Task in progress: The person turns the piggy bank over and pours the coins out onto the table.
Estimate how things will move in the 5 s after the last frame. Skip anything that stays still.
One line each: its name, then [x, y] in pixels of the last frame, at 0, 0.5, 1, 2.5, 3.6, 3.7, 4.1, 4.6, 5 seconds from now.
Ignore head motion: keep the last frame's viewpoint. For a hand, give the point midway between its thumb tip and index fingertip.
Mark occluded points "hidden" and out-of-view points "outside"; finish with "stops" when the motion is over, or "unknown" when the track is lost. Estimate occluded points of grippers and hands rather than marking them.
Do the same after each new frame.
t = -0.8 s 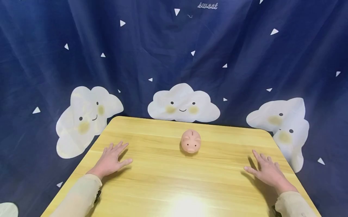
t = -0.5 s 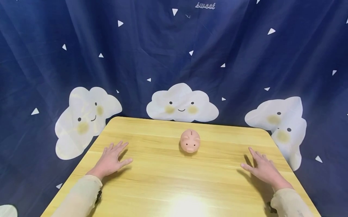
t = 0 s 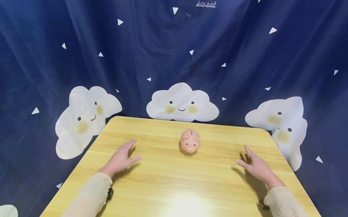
left hand: [137, 149] [150, 146] [158, 146] [177, 143] [181, 142] [181, 143] [183, 142] [184, 141] [185, 140]
right hand: [241, 154] [229, 150] [220, 148] [205, 146] [200, 145] [200, 145] [198, 144] stops

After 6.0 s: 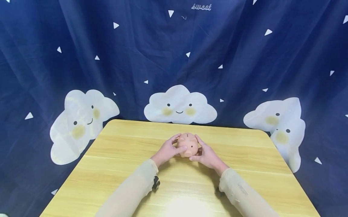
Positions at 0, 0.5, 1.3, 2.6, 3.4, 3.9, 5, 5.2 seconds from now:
left hand: [183, 140] [182, 141] [183, 149] [183, 146] [183, 146] [182, 144] [179, 140] [179, 140]

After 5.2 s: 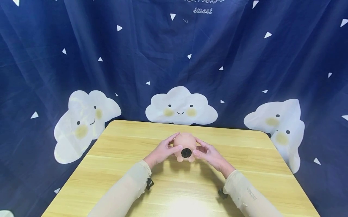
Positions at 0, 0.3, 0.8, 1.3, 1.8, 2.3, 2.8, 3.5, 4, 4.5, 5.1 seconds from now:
black round plug: [186, 153] [186, 152] [186, 153] [187, 151] [187, 149] [187, 147] [186, 148] [186, 147] [186, 145] [187, 146] [188, 150]
right hand: [193, 145] [193, 145] [193, 147] [193, 147] [194, 146] [193, 147] [194, 146] [192, 145] [186, 148] [187, 148] [189, 151]

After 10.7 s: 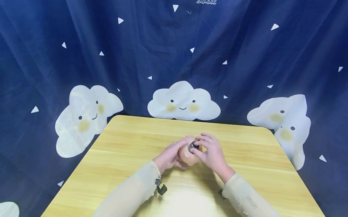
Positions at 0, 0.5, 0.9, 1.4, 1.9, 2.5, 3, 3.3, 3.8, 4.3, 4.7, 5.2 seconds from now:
pink piggy bank: [189, 152] [190, 152] [190, 152] [188, 152] [188, 153] [187, 152] [187, 152] [187, 152] [187, 152] [186, 149] [185, 146] [185, 143]
black round plug: [195, 145] [194, 146] [196, 144] [211, 137] [233, 137] [231, 147] [229, 151] stops
left hand: [188, 143] [189, 143] [189, 144] [186, 143] [184, 144] [184, 144] [184, 143] [184, 144] [184, 143] [182, 141] [181, 138] [181, 136]
right hand: [192, 148] [193, 142] [196, 139] [212, 132] [235, 131] [232, 143] [229, 147] [231, 143] [226, 139] [211, 144] [205, 147] [201, 147]

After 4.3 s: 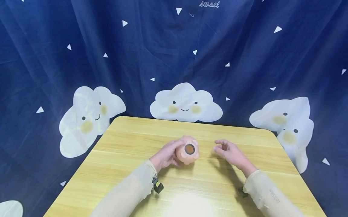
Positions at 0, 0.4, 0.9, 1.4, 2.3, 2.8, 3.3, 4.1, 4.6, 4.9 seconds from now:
left hand: [184, 142] [183, 140] [183, 137] [182, 137] [188, 142] [186, 141] [188, 142] [183, 135] stops
right hand: [213, 146] [207, 149] [203, 149] [200, 148] [197, 150] [196, 151] [197, 149] [197, 150] [195, 152] [193, 152]

